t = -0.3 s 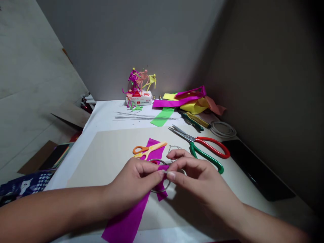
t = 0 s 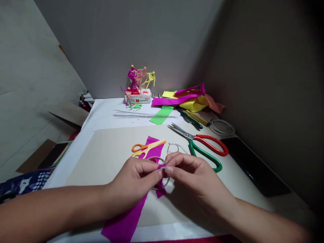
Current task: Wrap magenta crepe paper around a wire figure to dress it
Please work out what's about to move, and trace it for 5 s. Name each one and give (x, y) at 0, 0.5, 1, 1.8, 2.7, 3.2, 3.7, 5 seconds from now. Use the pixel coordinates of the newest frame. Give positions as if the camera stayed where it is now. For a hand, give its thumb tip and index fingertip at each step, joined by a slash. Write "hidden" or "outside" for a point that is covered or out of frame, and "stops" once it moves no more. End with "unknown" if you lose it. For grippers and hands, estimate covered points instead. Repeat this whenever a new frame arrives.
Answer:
small magenta crepe paper piece: (160, 175) (161, 175) (162, 179) (162, 183) (162, 186) (161, 187) (147, 170) (156, 195)
thin roll of double-sided tape: (156, 173) (156, 173) (156, 173) (156, 173) (156, 173) (156, 173) (156, 172) (162, 159)
left hand: (168, 171)/(168, 189) (167, 174)/(169, 191) (165, 179)/(167, 196) (160, 176)/(165, 194) (160, 174)/(171, 180) (161, 172)/(167, 181) (148, 157)/(149, 161) (159, 177)/(161, 189)
right hand: (166, 168)/(170, 170) (166, 169)/(174, 173) (165, 173)/(175, 176) (166, 177)/(165, 177) (167, 172)/(171, 176) (167, 172)/(169, 175) (170, 161)/(165, 161) (176, 156)/(167, 144)

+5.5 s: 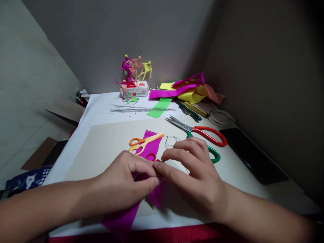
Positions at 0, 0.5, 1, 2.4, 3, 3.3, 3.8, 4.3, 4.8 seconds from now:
small magenta crepe paper piece: (156, 193) (162, 196) (161, 205) (153, 153) (158, 167) (158, 177) (161, 176) (158, 166) (153, 161)
thin roll of double-sided tape: (165, 171) (161, 169) (161, 174) (159, 162) stops
left hand: (157, 178)/(158, 194) (162, 184)/(163, 197) (167, 190)/(168, 201) (147, 141)/(153, 141) (151, 143)/(157, 131) (158, 174)/(166, 184) (163, 175)/(167, 181) (161, 164)/(161, 173) (157, 155)/(160, 157)
right hand: (168, 173)/(156, 167) (168, 175)/(160, 173) (165, 179)/(160, 176) (163, 160)/(173, 145) (170, 163)/(176, 148) (168, 181)/(161, 175) (170, 173)/(169, 160) (170, 167)/(167, 152) (168, 169)/(157, 152)

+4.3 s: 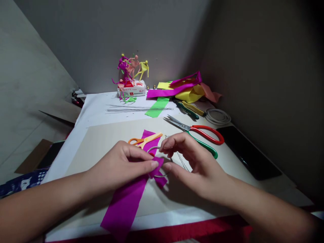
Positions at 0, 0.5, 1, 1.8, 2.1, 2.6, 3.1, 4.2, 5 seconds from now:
small magenta crepe paper piece: (157, 167) (152, 162) (150, 164) (144, 166) (142, 167) (148, 169) (154, 171) (151, 175) (151, 176)
left hand: (160, 164)/(160, 173) (156, 156)/(159, 158) (154, 158)/(157, 157) (152, 156)/(155, 155) (154, 159)/(157, 160) (159, 161)/(158, 172) (161, 162)/(163, 172) (160, 166)/(165, 167) (159, 170)/(162, 172)
right hand: (169, 167)/(166, 152) (167, 169)/(156, 153) (167, 175)/(153, 150) (163, 176)/(151, 148) (170, 167)/(156, 154) (174, 157)/(171, 148) (166, 161)/(164, 158) (165, 163)/(158, 161) (164, 164)/(156, 163)

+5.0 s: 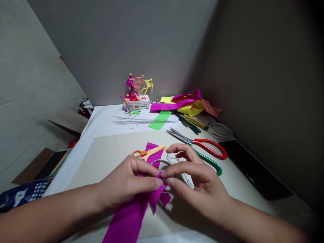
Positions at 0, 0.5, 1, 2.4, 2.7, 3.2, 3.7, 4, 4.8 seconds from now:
small magenta crepe paper piece: (156, 191) (155, 189) (152, 192) (146, 190) (151, 188) (160, 187) (160, 180) (162, 181) (163, 184)
left hand: (164, 184)/(167, 187) (167, 183)/(168, 188) (167, 180)/(164, 187) (159, 181)/(149, 183) (164, 181)/(150, 187) (165, 179)/(170, 183) (164, 174)/(167, 177) (163, 172)/(167, 178) (162, 173)/(166, 179)
right hand: (168, 179)/(162, 177) (172, 176)/(164, 176) (172, 179)/(162, 176) (178, 186)/(159, 173) (171, 180)/(162, 164) (166, 178)/(167, 176) (170, 173)/(168, 175) (171, 174)/(172, 181) (170, 173)/(171, 179)

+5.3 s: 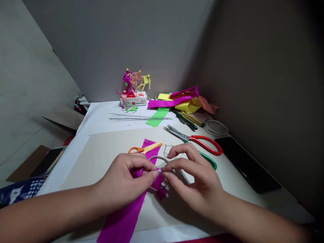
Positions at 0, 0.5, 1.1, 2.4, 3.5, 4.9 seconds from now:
small magenta crepe paper piece: (157, 180) (158, 184) (156, 184) (155, 188) (158, 177) (185, 140)
left hand: (156, 171)/(158, 180) (155, 175)/(156, 185) (154, 177)/(156, 182) (161, 177)/(159, 185) (158, 172)/(156, 178) (155, 154)/(158, 154)
right hand: (169, 171)/(164, 170) (161, 172)/(162, 175) (167, 174)/(162, 175) (165, 176)/(160, 177) (171, 165)/(171, 168) (183, 135)/(184, 134)

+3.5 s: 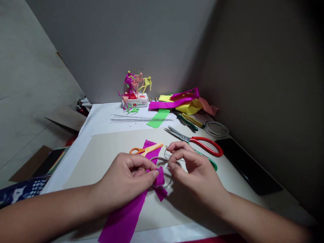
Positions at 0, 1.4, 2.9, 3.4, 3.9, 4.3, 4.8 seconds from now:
small magenta crepe paper piece: (158, 178) (185, 141) (199, 162) (179, 168) (174, 169) (179, 180) (177, 177)
bare twisted wire figure: (173, 157) (173, 157) (187, 174) (164, 177) (169, 187) (172, 191) (172, 190)
left hand: (159, 172)/(157, 178) (156, 155)/(158, 155) (167, 150)/(165, 154) (169, 155)/(158, 179) (169, 168)/(160, 192) (170, 175)/(170, 194) (169, 173)/(153, 198)
right hand: (172, 166)/(171, 169) (184, 136)/(185, 135) (193, 153)/(190, 152) (179, 161)/(179, 160) (171, 163)/(170, 160) (174, 174)/(172, 168) (175, 175)/(172, 168)

